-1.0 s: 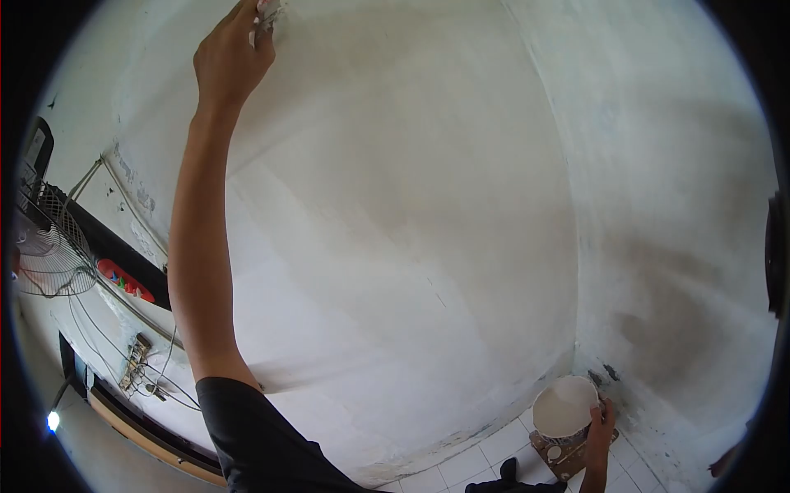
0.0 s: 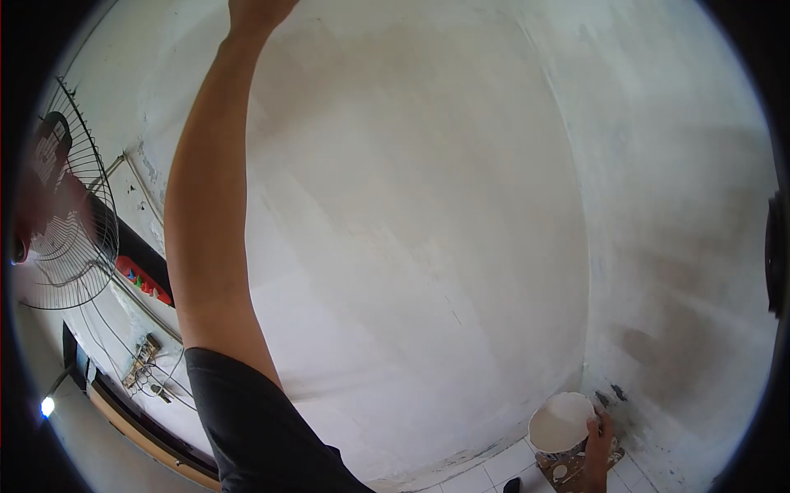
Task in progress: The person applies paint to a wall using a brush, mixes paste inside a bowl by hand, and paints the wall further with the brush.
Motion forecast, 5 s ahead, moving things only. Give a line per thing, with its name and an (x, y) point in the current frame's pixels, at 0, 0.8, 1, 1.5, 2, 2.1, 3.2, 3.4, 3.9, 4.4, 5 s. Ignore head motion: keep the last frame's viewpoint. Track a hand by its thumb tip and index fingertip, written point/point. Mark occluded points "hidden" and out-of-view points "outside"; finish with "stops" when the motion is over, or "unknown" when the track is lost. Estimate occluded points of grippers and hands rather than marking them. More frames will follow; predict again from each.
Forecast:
wide paint-covered brush: hidden outside (415, 88) outside (382, 225) (405, 268) (301, 162) (387, 273) (299, 175) (421, 328) (480, 390)
small white paint bucket: (562, 425) (565, 425) (565, 427) (565, 424) (565, 423) (563, 422) (553, 430) (553, 431) (546, 426) (532, 420) (514, 412)
left hand: outside outside (405, 89)/(414, 80) outside (387, 256)/(401, 249) (409, 294)/(421, 288) (292, 189)/(304, 175) (392, 302)/(404, 294) (302, 188)/(302, 177) (425, 354)/(434, 346) (472, 393)/(470, 382)
right hand: (591, 423)/(595, 412) (592, 424)/(598, 411) (590, 427)/(599, 412) (590, 425)/(598, 411) (592, 419)/(596, 408) (591, 418)/(594, 406) (581, 426)/(586, 414) (581, 427)/(587, 415) (573, 430)/(582, 414) (557, 430)/(566, 410) (537, 426)/(548, 402)

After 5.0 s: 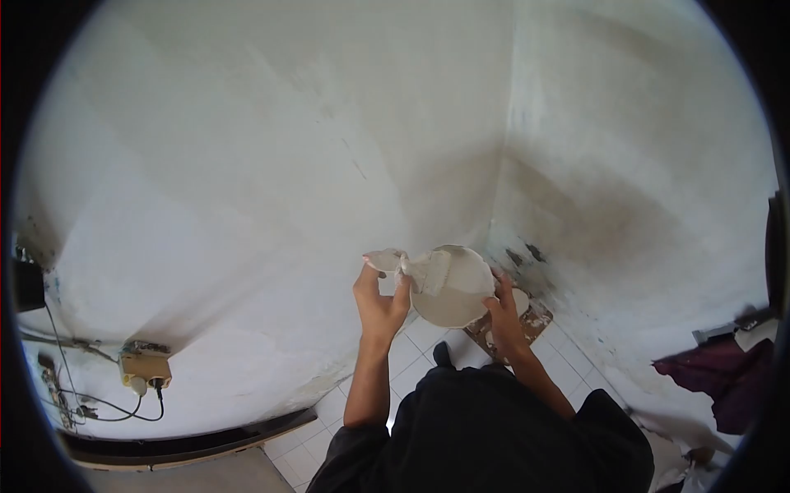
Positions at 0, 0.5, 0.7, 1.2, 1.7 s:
wide paint-covered brush: (413, 267) (452, 276) (460, 274) (476, 276) (463, 271)
small white paint bucket: (452, 286) (461, 289) (462, 288) (454, 293) (468, 287)
left hand: (403, 272)/(397, 258) (453, 279)/(443, 267) (461, 276)/(448, 264) (476, 283)/(468, 265) (462, 275)/(455, 258)
right hand: (485, 302)/(489, 271) (492, 295)/(497, 270) (493, 294)/(498, 269) (489, 296)/(491, 276) (499, 292)/(502, 270)

